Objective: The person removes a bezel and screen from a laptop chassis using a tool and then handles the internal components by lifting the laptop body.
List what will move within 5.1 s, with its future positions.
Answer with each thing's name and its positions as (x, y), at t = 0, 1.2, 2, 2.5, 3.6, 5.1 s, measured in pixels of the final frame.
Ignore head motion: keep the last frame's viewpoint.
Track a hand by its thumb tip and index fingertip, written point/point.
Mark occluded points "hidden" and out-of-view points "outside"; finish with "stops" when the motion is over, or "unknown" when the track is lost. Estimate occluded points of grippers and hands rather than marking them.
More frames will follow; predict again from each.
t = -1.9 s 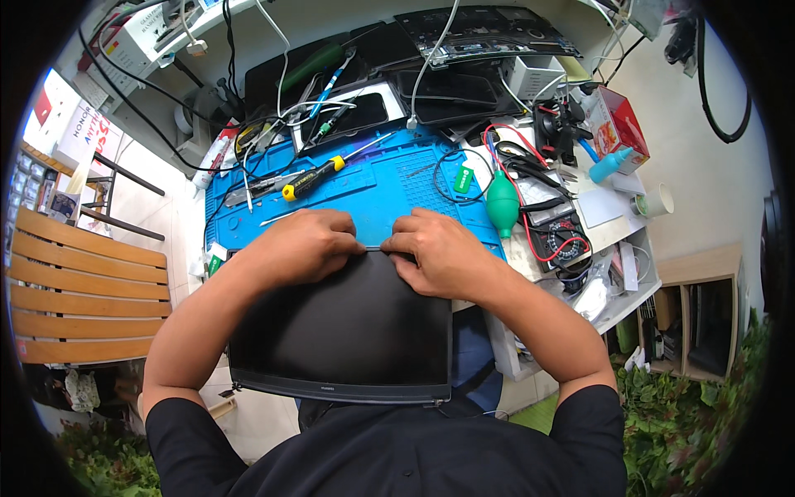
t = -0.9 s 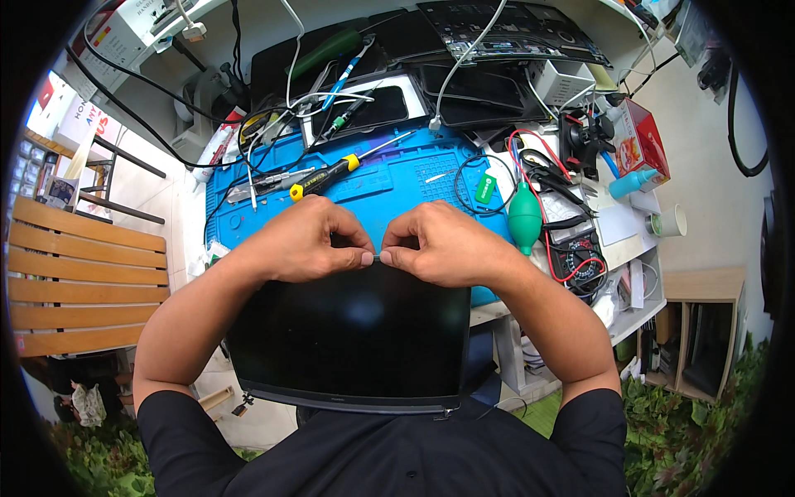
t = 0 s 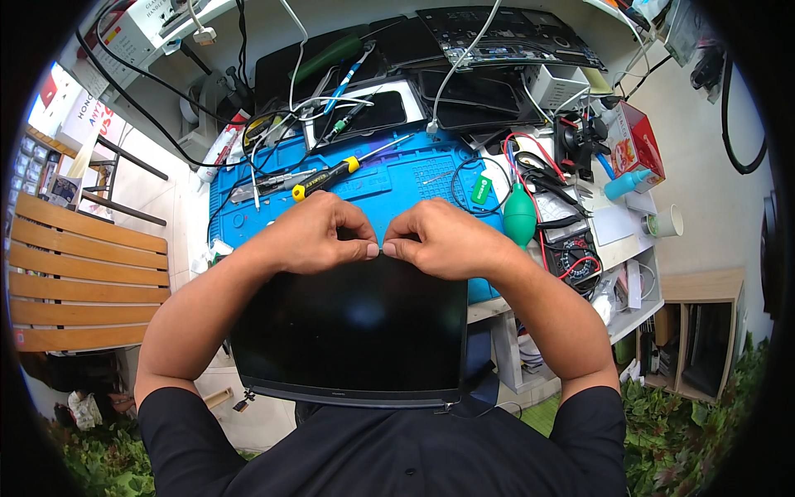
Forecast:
left hand: (371, 254)/(367, 250) (355, 251)/(352, 249) (343, 253)/(340, 251) (332, 252)/(328, 251) (312, 253)/(310, 252) (278, 261)/(277, 258)
right hand: (391, 250)/(393, 251) (388, 244)/(398, 246) (355, 248)/(380, 252) (354, 245)/(370, 252) (327, 249)/(348, 256) (289, 257)/(311, 260)

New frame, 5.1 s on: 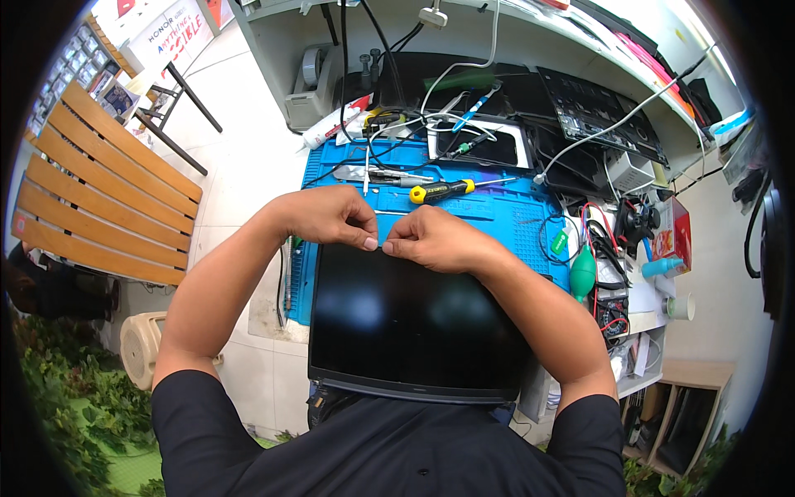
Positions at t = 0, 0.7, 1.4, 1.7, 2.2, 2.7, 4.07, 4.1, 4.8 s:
left hand: (374, 250)/(367, 247) (358, 246)/(350, 244) (344, 233)/(338, 237) (332, 240)/(330, 239) (330, 248)/(327, 246) (332, 256)/(329, 256) (334, 260)/(334, 263) (334, 255)/(334, 259) (346, 240)/(346, 250)
right hand: (386, 249)/(401, 259) (376, 248)/(395, 256) (360, 242)/(373, 250) (358, 240)/(371, 247) (335, 237)/(351, 240) (340, 234)/(354, 238) (345, 230)/(361, 237) (343, 230)/(359, 238) (416, 239)/(431, 246)

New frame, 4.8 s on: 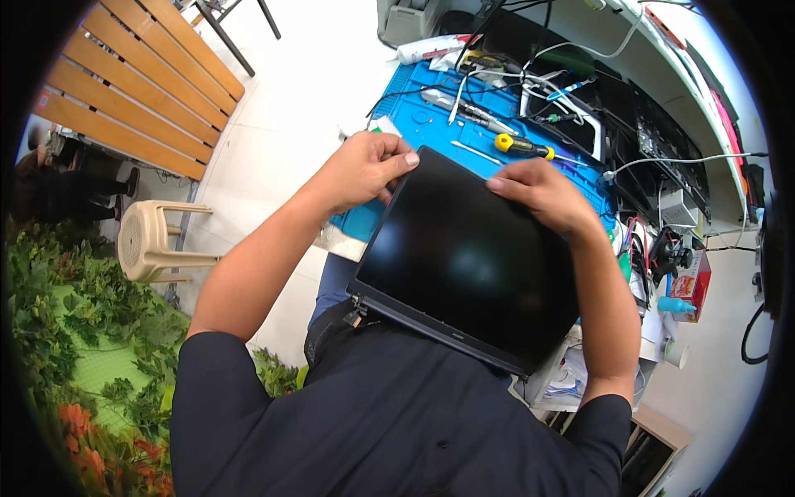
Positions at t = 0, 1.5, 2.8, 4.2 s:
black laptop screen assembly: (475, 261) (479, 215) (474, 252) (472, 245)
left hand: (421, 160)/(414, 172) (406, 116)/(409, 111) (357, 272)/(363, 257) (348, 256)/(352, 247)
right hand: (489, 184)/(496, 197) (595, 206)/(589, 199) (379, 280)/(380, 274) (384, 278)/(384, 275)

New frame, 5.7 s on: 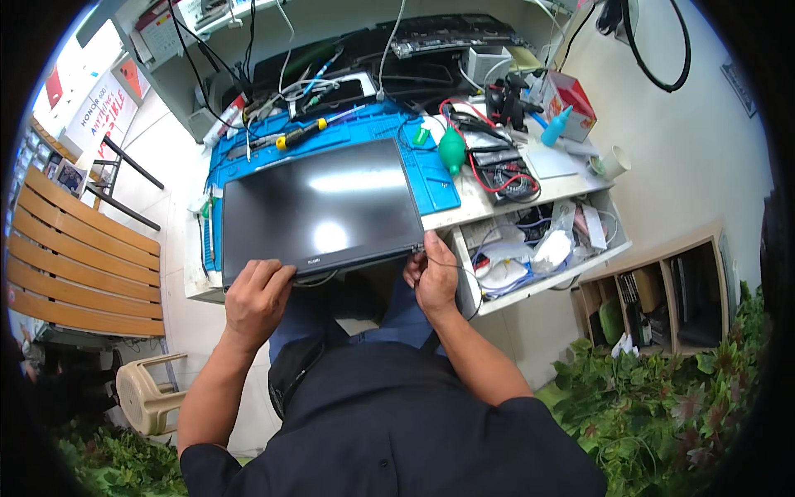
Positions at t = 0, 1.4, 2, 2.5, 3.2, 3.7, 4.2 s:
left hand: (288, 281)/(290, 270) (339, 269)/(345, 261) (298, 278)/(301, 271) (293, 279)/(298, 262) (297, 304)/(289, 268) (284, 284)/(273, 248) (290, 249)/(281, 250)
right hand: (433, 233)/(415, 250) (388, 258)/(378, 277) (393, 242)/(388, 273) (341, 329)/(348, 324) (346, 291)/(335, 264) (343, 280)/(333, 268) (349, 279)/(336, 263)

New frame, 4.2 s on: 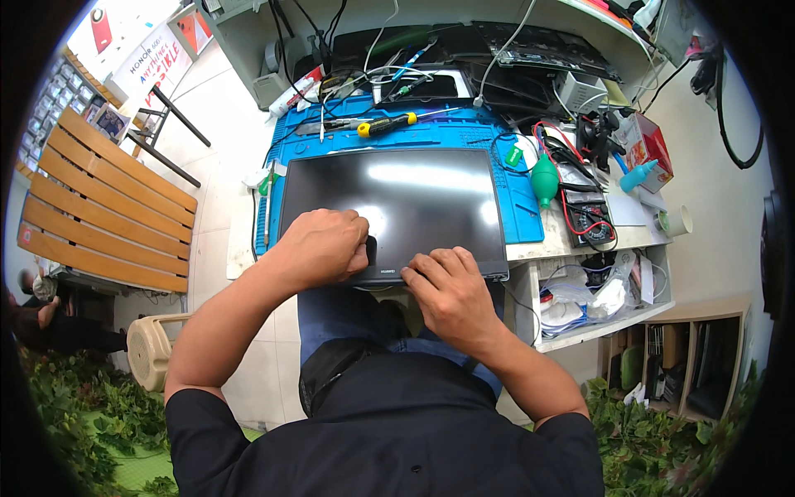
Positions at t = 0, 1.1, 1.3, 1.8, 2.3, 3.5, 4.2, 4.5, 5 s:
left hand: (360, 245)/(349, 243) (372, 230)/(364, 221) (364, 222)/(360, 218) (374, 226)/(368, 222) (361, 211)/(362, 208) (319, 142)/(315, 140) (328, 104)/(330, 87) (481, 201)/(505, 155) (537, 76)/(529, 54)
right hand: (421, 290)/(410, 271) (426, 289)/(414, 268) (435, 288)/(424, 264) (431, 287)/(423, 266) (436, 299)/(440, 272) (499, 283)/(511, 259) (516, 250)/(525, 229) (416, 80)/(401, 73) (629, 88)/(612, 76)

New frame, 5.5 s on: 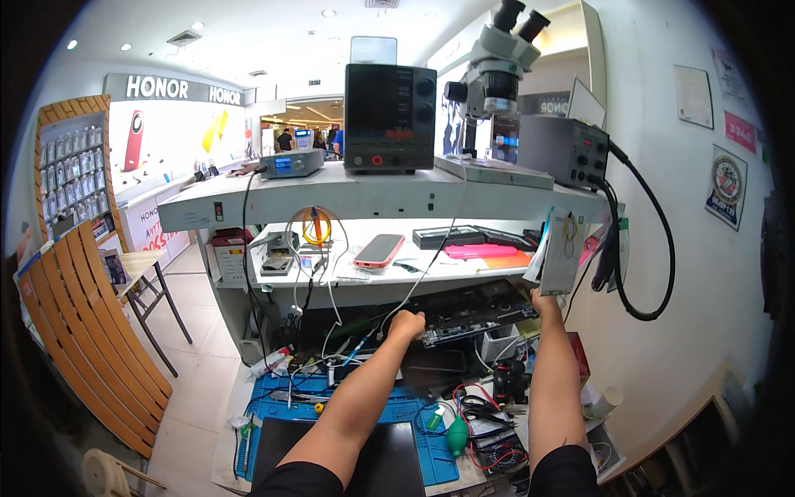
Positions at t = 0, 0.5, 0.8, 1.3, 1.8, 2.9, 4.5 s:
laptop base with exposed battery and motherboard: (475, 313) (472, 304) (474, 307) (488, 351) (483, 457) (340, 449) (320, 419)
left hand: (422, 312)/(414, 328) (414, 315)/(416, 324) (406, 314)/(411, 317) (394, 337)/(399, 343) (371, 423)/(386, 408) (254, 479)/(250, 455) (236, 435)/(238, 406)
right hand: (531, 296)/(537, 302) (533, 284)/(531, 286) (544, 290)/(536, 293) (585, 351)/(570, 352) (622, 485)/(610, 465) (457, 477)/(459, 458) (496, 442)/(499, 409)

